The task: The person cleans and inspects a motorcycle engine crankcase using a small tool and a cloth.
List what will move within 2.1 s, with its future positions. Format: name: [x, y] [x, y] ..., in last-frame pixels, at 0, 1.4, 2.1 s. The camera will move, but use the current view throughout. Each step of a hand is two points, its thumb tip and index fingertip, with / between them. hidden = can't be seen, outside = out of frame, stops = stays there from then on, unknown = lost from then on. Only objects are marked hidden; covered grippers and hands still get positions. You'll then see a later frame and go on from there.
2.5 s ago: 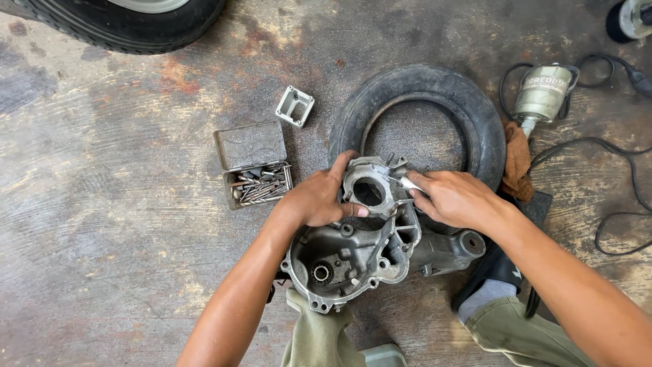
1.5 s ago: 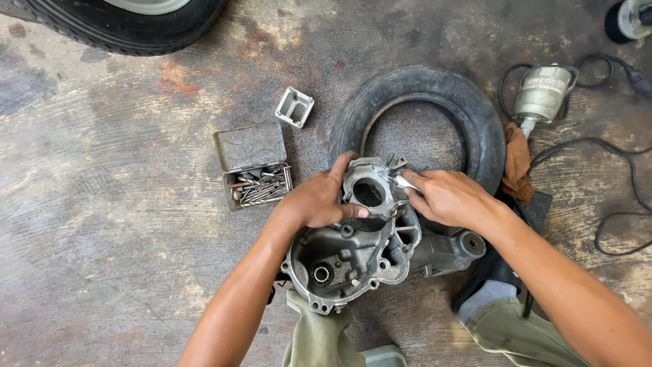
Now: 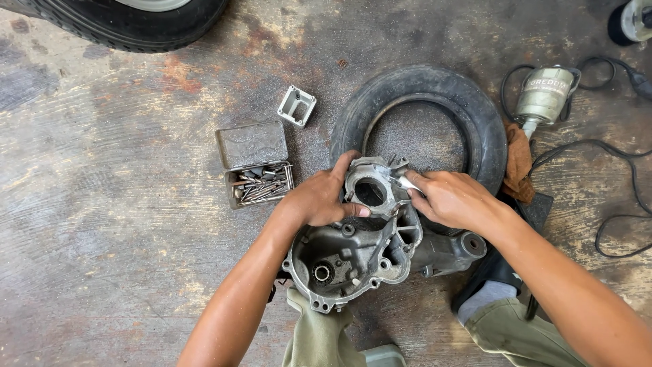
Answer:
small silver rotary grinder handpiece: [409, 183] [415, 183] [423, 176]
right hand: [416, 193]/[409, 177] [421, 193]/[409, 173] [432, 180]/[419, 164]

